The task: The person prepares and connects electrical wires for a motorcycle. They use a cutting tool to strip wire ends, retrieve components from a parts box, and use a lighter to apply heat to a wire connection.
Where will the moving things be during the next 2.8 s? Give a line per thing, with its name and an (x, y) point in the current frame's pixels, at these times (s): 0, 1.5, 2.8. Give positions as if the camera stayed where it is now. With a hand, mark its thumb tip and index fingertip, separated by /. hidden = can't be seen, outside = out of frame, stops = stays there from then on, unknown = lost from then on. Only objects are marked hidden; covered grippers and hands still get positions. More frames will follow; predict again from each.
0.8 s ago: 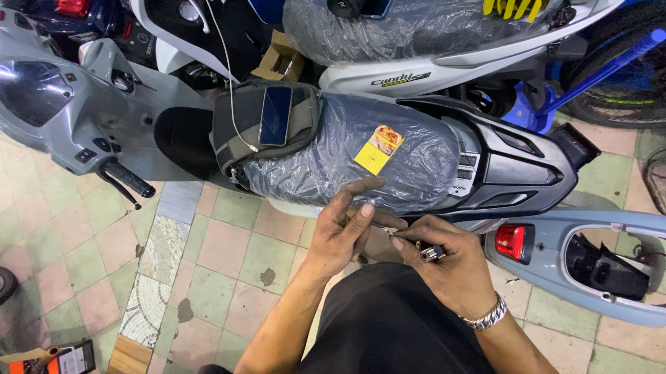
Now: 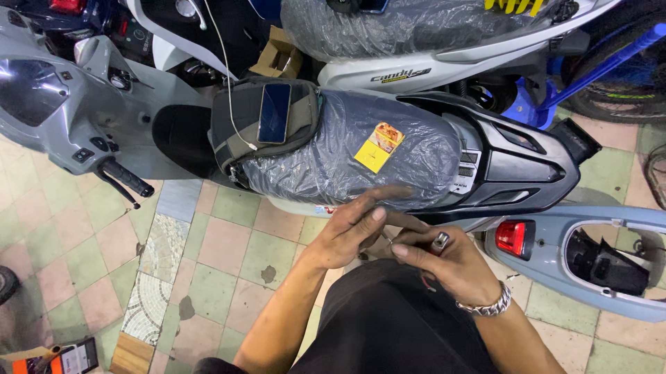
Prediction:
red lighter with metal top: (439, 244) (440, 241) (426, 240)
thin electrical wire: (388, 238) (394, 233) (395, 216)
left hand: (381, 210)/(406, 191) (387, 228)/(388, 221) (386, 230)/(386, 224)
right hand: (398, 252)/(392, 253) (402, 245)/(396, 242) (426, 220)/(413, 221)

